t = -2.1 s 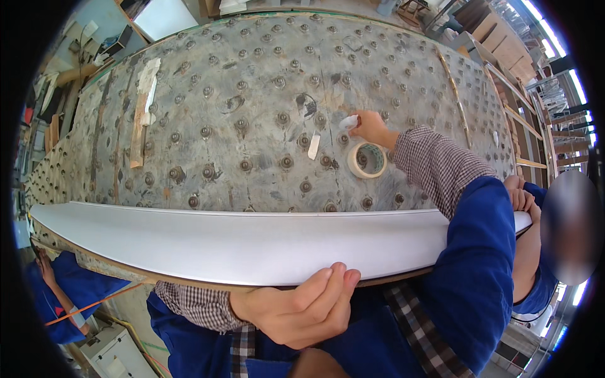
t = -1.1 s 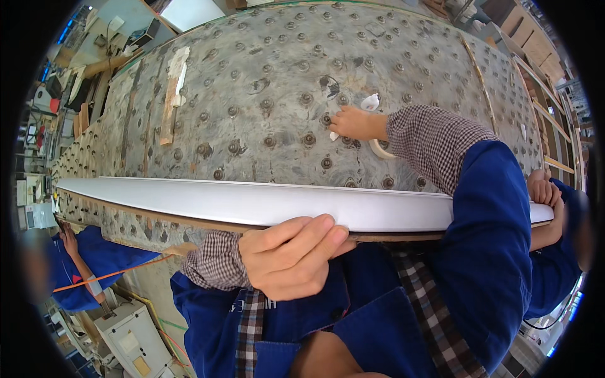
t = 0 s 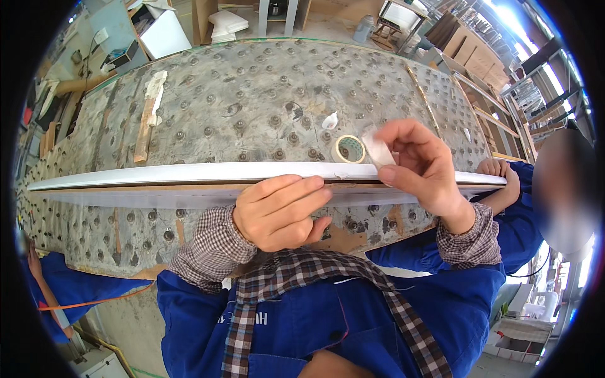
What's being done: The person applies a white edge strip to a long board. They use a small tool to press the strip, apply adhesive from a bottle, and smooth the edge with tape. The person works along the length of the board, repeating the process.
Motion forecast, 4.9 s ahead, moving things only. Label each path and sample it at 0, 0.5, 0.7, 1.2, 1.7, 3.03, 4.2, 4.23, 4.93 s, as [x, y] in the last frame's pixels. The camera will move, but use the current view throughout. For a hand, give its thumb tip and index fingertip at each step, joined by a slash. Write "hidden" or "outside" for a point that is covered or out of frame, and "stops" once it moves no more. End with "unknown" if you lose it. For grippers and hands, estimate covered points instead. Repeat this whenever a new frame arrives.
small blade with white taped handle: [378, 151] [343, 164] [343, 164] [342, 167] [366, 168] [355, 175] [367, 170] [367, 170] [353, 166]
left hand: [323, 213]/[299, 218] [311, 204]/[296, 202] [311, 205]/[295, 201] [313, 203]/[298, 199] [312, 202]/[297, 199] [312, 203]/[296, 203] [314, 195]/[297, 197] [314, 195]/[297, 198] [314, 192]/[297, 192]
right hand: [384, 169]/[378, 130] [361, 159]/[344, 152] [361, 158]/[347, 151] [363, 161]/[346, 154] [384, 165]/[365, 157] [377, 177]/[362, 164] [387, 181]/[370, 161] [388, 182]/[371, 161] [377, 172]/[358, 156]

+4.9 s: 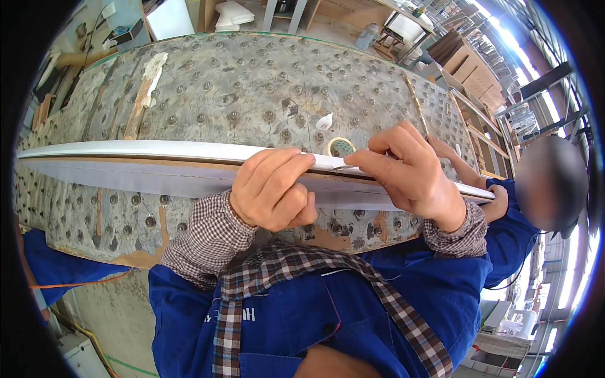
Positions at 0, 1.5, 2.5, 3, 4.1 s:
small blade with white taped handle: [350, 166] [355, 180] [429, 147] [441, 152] [443, 143]
left hand: [306, 189]/[289, 187] [306, 187]/[290, 185] [338, 169]/[323, 154] [328, 171]/[331, 157] [311, 169]/[317, 147]
right hand: [372, 175]/[355, 156] [375, 179]/[356, 161] [397, 145]/[396, 135] [393, 146]/[396, 138] [393, 149]/[395, 140]

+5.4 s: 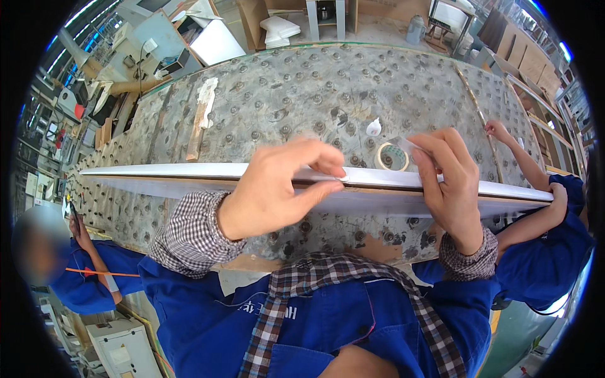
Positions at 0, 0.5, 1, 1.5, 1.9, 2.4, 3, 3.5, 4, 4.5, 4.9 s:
small blade with white taped handle: [410, 146] [412, 153] [425, 146] [428, 139] stops
roll of masking tape: [392, 157] [392, 157] [392, 157] [385, 151] [297, 121] [309, 151] [316, 116] [267, 155] [244, 142] [380, 52] [275, 145]
left hand: [332, 187]/[337, 170] [318, 219]/[320, 206] [282, 180]/[288, 164] [293, 168]/[291, 151] [257, 152]/[257, 137] [254, 142]/[251, 128] [248, 146]/[246, 135] [247, 144]/[242, 132] [269, 149]/[254, 149] [266, 147]/[248, 150] [273, 147]/[255, 149]
right hand: [420, 152]/[417, 141] [419, 159]/[415, 147] [433, 147]/[429, 144] [393, 164]/[395, 159] [407, 136]/[388, 106] [364, 128]/[378, 118] [367, 79]/[389, 90] [325, 154]/[360, 144] [319, 157]/[355, 124] [363, 119]/[390, 89] [362, 153]/[374, 127]

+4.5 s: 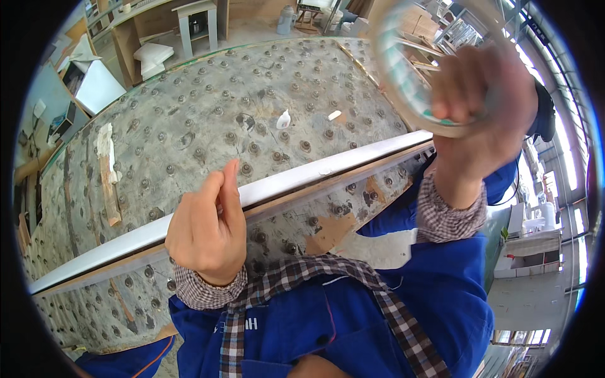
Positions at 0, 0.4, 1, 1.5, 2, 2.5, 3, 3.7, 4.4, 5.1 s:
roll of masking tape: [437, 61] [336, 136] [337, 126] [314, 127] [439, 76] [431, 102] [406, 96] [405, 94] [405, 96] [403, 103]
left hand: [230, 164]/[215, 173] [237, 162]/[223, 169] [223, 164]/[216, 171] [223, 166]/[215, 173] [216, 165]/[207, 172] [318, 207]/[303, 173] [319, 213]/[316, 203] [317, 217]/[318, 233] [320, 204]/[293, 185] [306, 208]/[282, 180]
right hand: [352, 104]/[349, 76] [353, 133]/[342, 111] [321, 148]/[331, 105] [350, 97]/[364, 71] [435, 83]/[411, 70] [410, 108]/[423, 104] [373, 151]/[398, 123] [385, 172]/[403, 120] [378, 165]/[405, 130] [381, 161]/[400, 116]

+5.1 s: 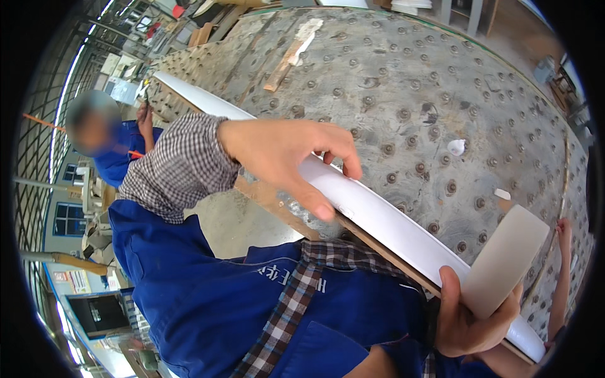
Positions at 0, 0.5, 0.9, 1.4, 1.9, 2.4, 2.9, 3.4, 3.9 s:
small blade with white taped handle: [502, 194] [502, 194] hidden hidden hidden [455, 307] [437, 325] [313, 303] [302, 259]
roll of masking tape: [505, 261] [506, 234] [489, 195] [493, 166] stops
left hand: [325, 215]/[352, 179] [333, 178]/[371, 162] [348, 220]/[380, 202] [358, 155]/[365, 154] [364, 166]/[372, 152] [318, 239]/[395, 222] [309, 253]/[381, 247] [356, 242]/[382, 248] [356, 245]/[379, 251]
right hand: [441, 275]/[507, 268] [489, 260]/[513, 256] [488, 213]/[495, 204] [500, 213]/[502, 200] [519, 197]/[520, 194] [458, 286]/[466, 294] [436, 313]/[456, 311] [320, 298]/[337, 306] [301, 270]/[304, 263]

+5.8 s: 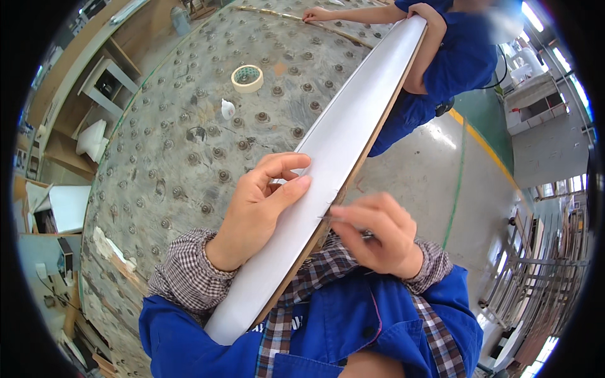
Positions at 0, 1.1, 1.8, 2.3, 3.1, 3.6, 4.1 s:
small blade with white taped handle: [331, 218] [336, 199] [364, 181] [352, 185] [347, 186] [345, 183] [335, 204]
left hand: [305, 180]/[311, 165] [303, 193]/[306, 165] [316, 183]/[312, 151] [320, 169]/[312, 152] [316, 171]/[311, 156] stops
right hand: [349, 209]/[351, 194] [338, 199]/[343, 198] [363, 188]/[363, 172] [356, 187]/[353, 178] [350, 185]/[345, 180] [348, 187]/[347, 176] [336, 208]/[346, 207]

